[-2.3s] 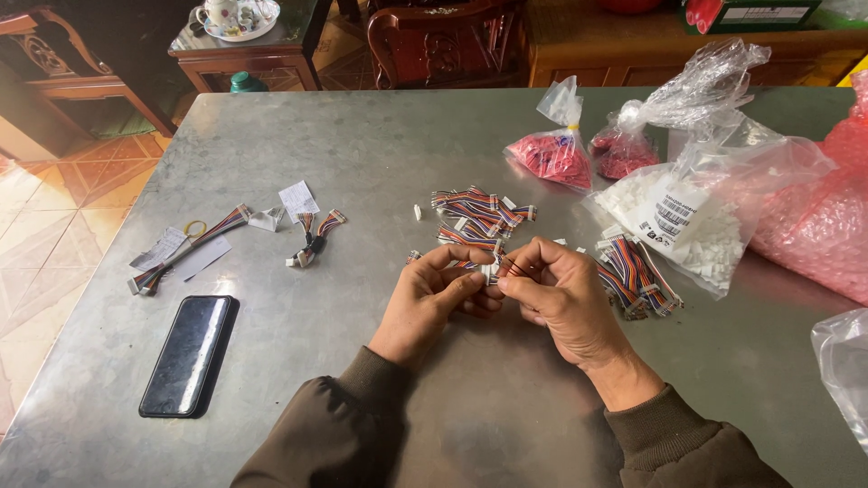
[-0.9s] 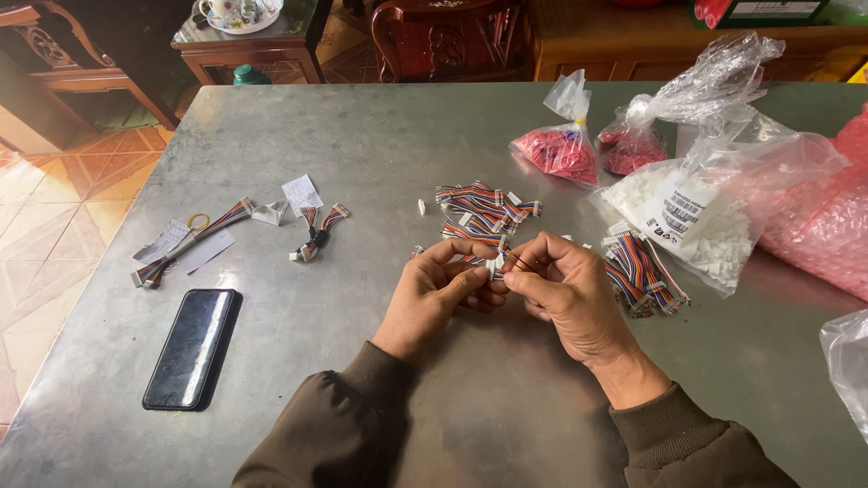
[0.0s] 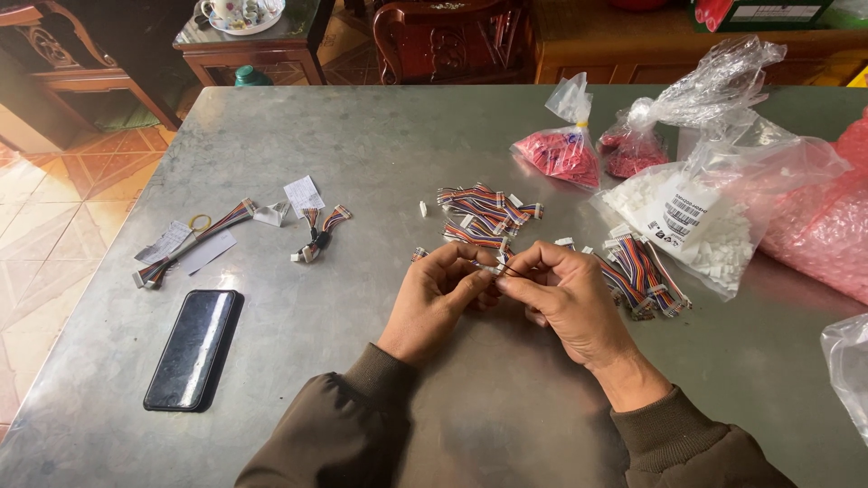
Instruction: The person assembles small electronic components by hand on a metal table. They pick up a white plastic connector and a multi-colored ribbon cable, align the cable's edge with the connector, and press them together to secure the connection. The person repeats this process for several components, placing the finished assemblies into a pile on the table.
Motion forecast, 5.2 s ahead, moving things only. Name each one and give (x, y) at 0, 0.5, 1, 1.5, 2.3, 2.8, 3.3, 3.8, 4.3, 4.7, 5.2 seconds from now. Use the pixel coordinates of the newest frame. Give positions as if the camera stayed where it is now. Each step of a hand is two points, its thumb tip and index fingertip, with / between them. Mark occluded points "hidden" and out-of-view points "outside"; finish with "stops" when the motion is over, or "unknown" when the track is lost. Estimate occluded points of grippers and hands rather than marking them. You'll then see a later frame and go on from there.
multi-colored ribbon cable: (514, 270) (514, 268) (514, 269) (514, 270) (512, 271) (514, 270) (571, 314) hidden hidden hidden hidden
white plastic connector: (494, 271) (494, 274) (495, 272) (495, 274) (495, 275) (494, 276) (539, 293) hidden hidden hidden hidden
multi-colored ribbon cable: hidden hidden hidden hidden hidden hidden hidden (508, 267) (523, 234) (538, 230) (510, 245)
left hand: (489, 274)/(496, 260) (490, 268)/(498, 261) (488, 267)/(498, 258) (489, 269)/(497, 260) (489, 269)/(499, 259) (490, 271)/(500, 261) (465, 272)/(466, 224) (467, 293)/(487, 265) (453, 288)/(471, 257) (506, 298)/(512, 284) (495, 275)/(488, 280)
right hand: (498, 284)/(509, 284) (503, 277)/(516, 277) (503, 281)/(518, 279) (500, 283)/(512, 282) (506, 278)/(520, 281) (500, 282)/(512, 283) (576, 250)/(589, 251) (522, 281)/(510, 253) (551, 244)/(540, 234) (537, 249)/(534, 252) (503, 265)/(502, 265)

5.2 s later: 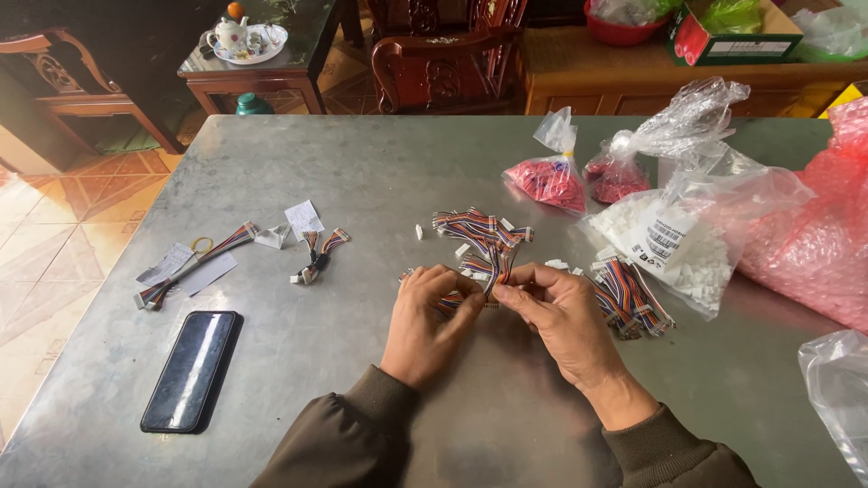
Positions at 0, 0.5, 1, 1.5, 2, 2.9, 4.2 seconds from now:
multi-colored ribbon cable: (500, 267) (518, 284) (529, 283) (531, 278) (527, 278) (519, 277) (506, 289)
white plastic connector: hidden hidden hidden hidden (455, 283) (478, 278) (482, 288)
left hand: (487, 296)/(480, 301) (491, 311)/(488, 313) (475, 321)/(477, 297) (482, 319)/(481, 309) (479, 287)/(470, 283) (474, 282)/(471, 272) (474, 290)/(482, 274)
right hand: (494, 286)/(493, 286) (498, 280)/(495, 279) (516, 264)/(510, 270) (513, 272)/(514, 281) (504, 285)/(508, 281) (500, 285)/(508, 286) (491, 303)/(498, 302)

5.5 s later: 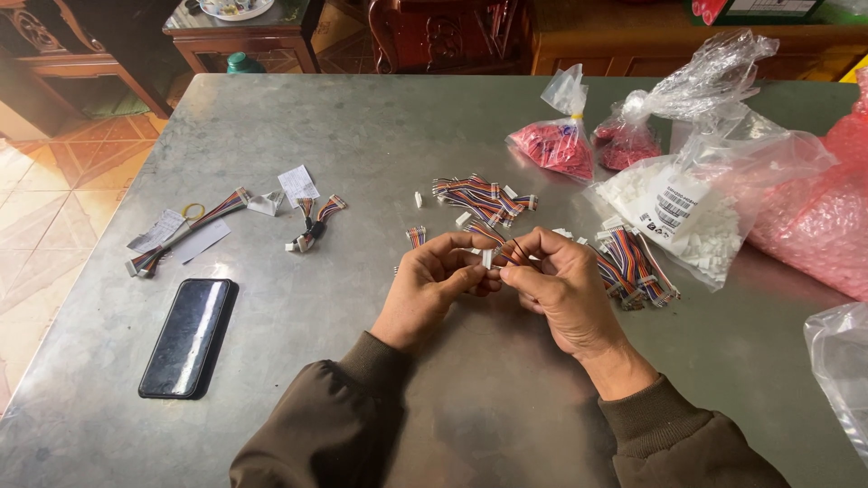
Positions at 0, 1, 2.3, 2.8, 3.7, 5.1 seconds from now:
left hand: (483, 271)/(491, 243) (490, 261)/(492, 254) (485, 271)/(494, 249) (492, 262)/(493, 261) (483, 265)/(493, 247) (489, 261)/(490, 255)

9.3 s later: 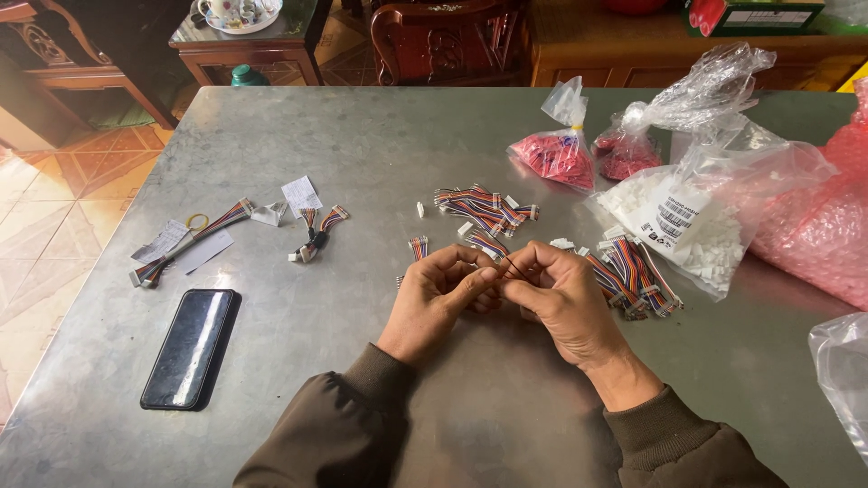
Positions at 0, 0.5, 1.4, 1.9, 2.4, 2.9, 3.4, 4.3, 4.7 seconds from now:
right hand: (490, 284)/(506, 286) (503, 278)/(518, 280) (500, 273)/(516, 279) (499, 282)/(513, 281) (505, 278)/(520, 280) (501, 280)/(516, 284) (499, 281)/(510, 282) (511, 288)/(521, 290) (510, 288)/(518, 290)

